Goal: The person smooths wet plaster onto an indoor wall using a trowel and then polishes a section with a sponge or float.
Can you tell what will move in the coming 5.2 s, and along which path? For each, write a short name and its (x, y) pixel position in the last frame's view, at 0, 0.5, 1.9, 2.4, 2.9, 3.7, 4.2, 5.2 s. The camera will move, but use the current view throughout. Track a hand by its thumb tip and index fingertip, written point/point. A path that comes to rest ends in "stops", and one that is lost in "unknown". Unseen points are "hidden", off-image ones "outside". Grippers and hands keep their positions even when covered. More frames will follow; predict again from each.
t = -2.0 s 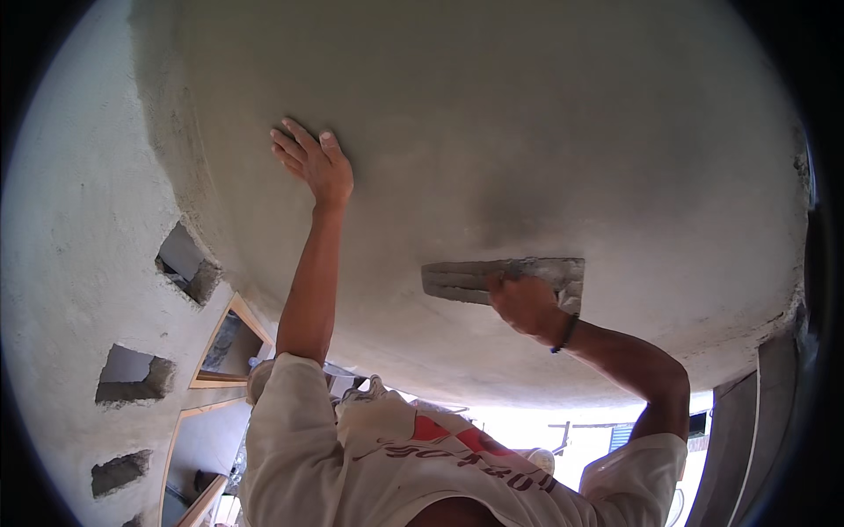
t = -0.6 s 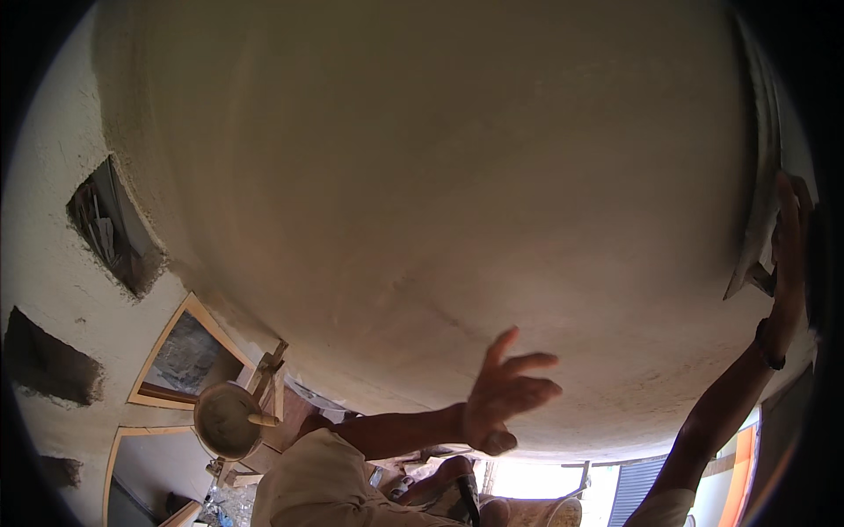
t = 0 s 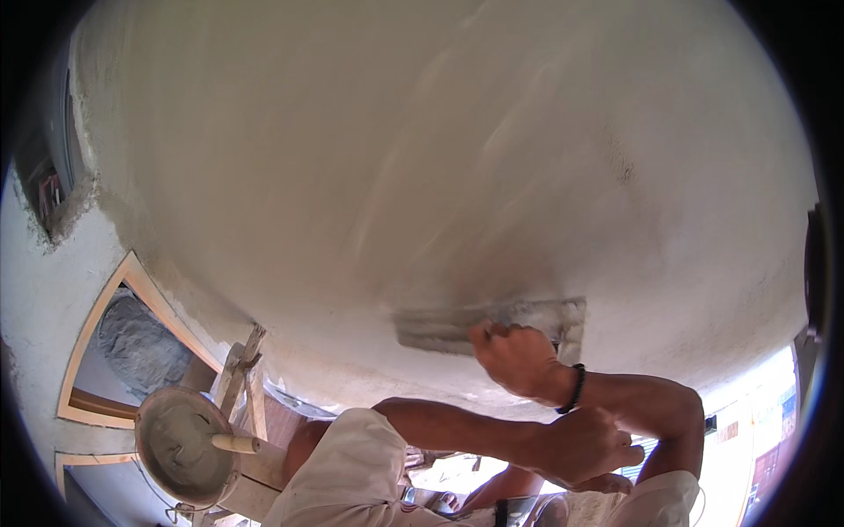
flat steel finishing trowel: (494, 327) (580, 123) (421, 351) (474, 190) (429, 388) (499, 350) (751, 249) (702, 344)
left hand: (617, 491)/(627, 456) outside/(635, 487) unknown
right hand: (498, 342)/(498, 321) (506, 139)/(527, 100) (396, 361)/(400, 354) (486, 177)/(499, 136) (403, 399)/(409, 395) (497, 363)/(507, 346) (766, 230)/(768, 210) (714, 356)/(699, 349)

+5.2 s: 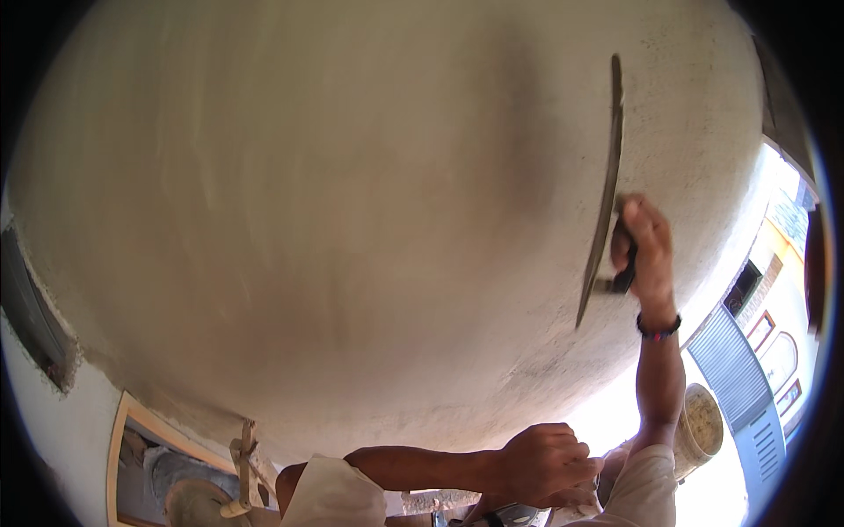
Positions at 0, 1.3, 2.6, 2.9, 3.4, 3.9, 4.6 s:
flat steel finishing trowel: (608, 204) (445, 300) hidden (440, 373) (475, 358) (432, 409) (571, 208)
left hand: (582, 503)/(595, 467) (341, 205)/(275, 141) (262, 233)/(200, 203) (257, 240)/(193, 205) (249, 242)/(185, 208) unknown
right hand: (632, 205)/(614, 214) (454, 322)/(461, 303) unknown

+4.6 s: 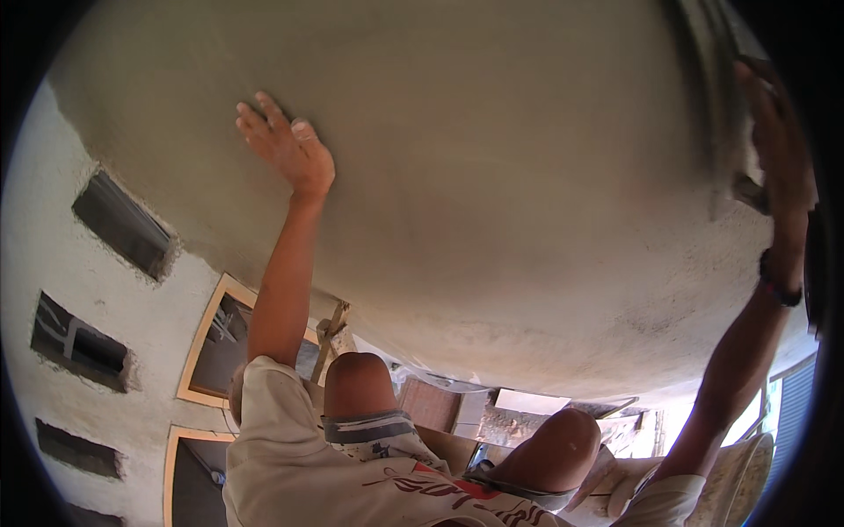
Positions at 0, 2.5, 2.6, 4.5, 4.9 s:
flat steel finishing trowel: (723, 112) (397, 237) (317, 34) hidden (548, 304)
left hand: (307, 113)/(267, 88) (301, 250)/(293, 256) (293, 240)/(284, 248) unknown
right hand: (734, 95)/(749, 83) (414, 252)/(416, 227) (333, 34)/(325, 7) unknown

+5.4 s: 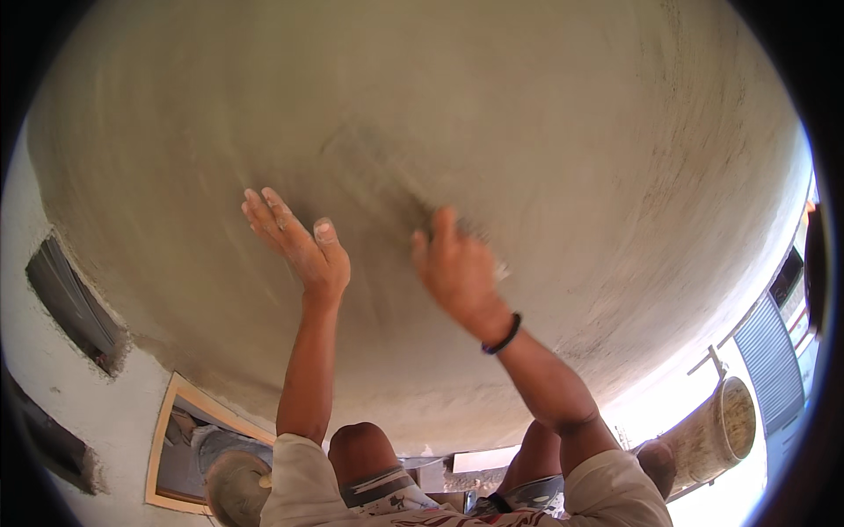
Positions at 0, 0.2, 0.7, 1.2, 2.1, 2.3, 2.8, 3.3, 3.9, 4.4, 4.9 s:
flat steel finishing trowel: (415, 204) (413, 297) (474, 196) hidden hidden hidden hidden hidden hidden outside hidden
left hand: (326, 219)/(269, 189) (283, 232)/(232, 210) (269, 214)/(217, 187) unknown
right hand: (424, 245)/(445, 228) (426, 302)/(435, 278) (502, 220)/(510, 193) unknown

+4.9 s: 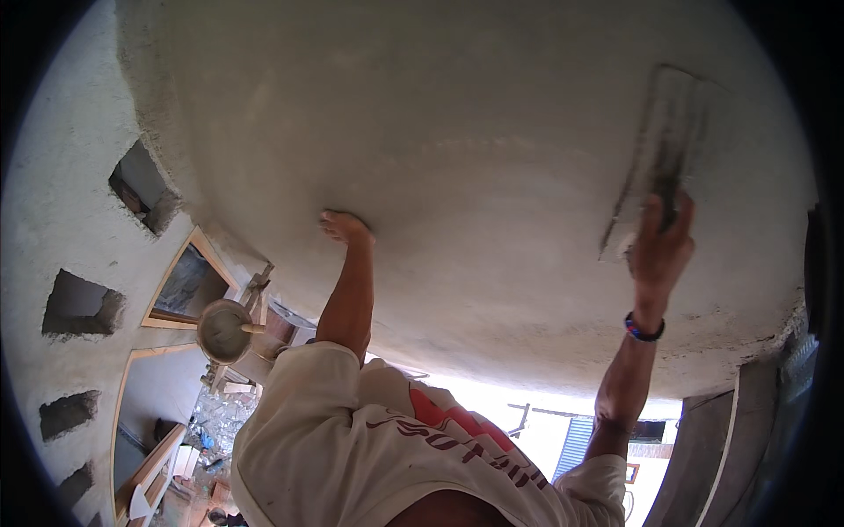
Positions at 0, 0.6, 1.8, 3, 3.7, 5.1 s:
flat steel finishing trowel: (662, 171) (742, 261) (404, 333) (237, 355) (231, 379) (225, 372)
left hand: (325, 213)/(325, 225) (317, 189)/(312, 199) (291, 338)/(294, 337) (245, 359)/(231, 363) (241, 385)/(231, 390) (221, 377)/(230, 369)
right hand: (665, 201)/(687, 190) (730, 262)/(742, 252) (410, 331)/(401, 331) (309, 336)/(313, 341) (256, 331)/(252, 319) (255, 335)/(251, 330)

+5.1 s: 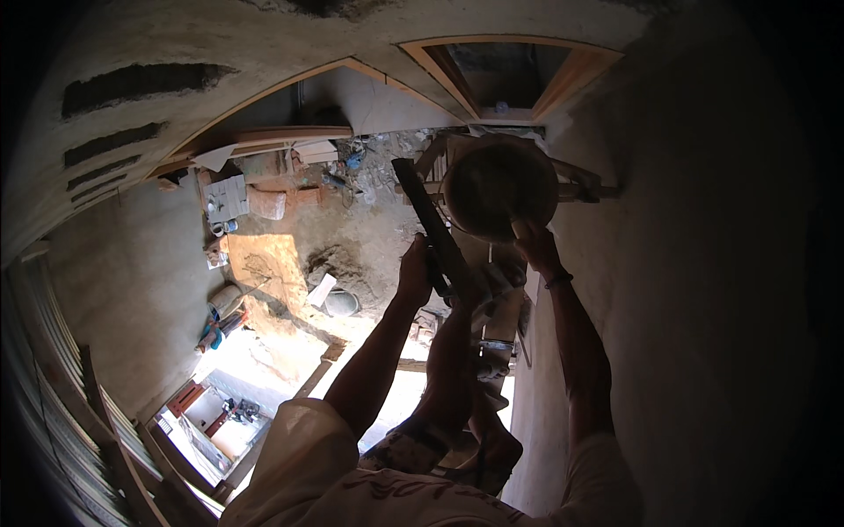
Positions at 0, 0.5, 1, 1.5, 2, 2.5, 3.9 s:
flat steel finishing trowel: (433, 235) (470, 223) (496, 223) (496, 233) (515, 251) hidden hidden
pointed trowel with wooden handle: (512, 215) (531, 246) (512, 261) (584, 254) (548, 246) (523, 242) (523, 242)
left hand: (419, 234)/(442, 238) (459, 227)/(472, 219) (488, 231)/(506, 224) (485, 234)/(504, 228) (494, 265)/(519, 260) unknown
right hand: (518, 240)/(521, 224) (536, 283)/(537, 262) (512, 325)/(528, 298) (561, 315)/(580, 286) (530, 249)/(538, 242) unknown

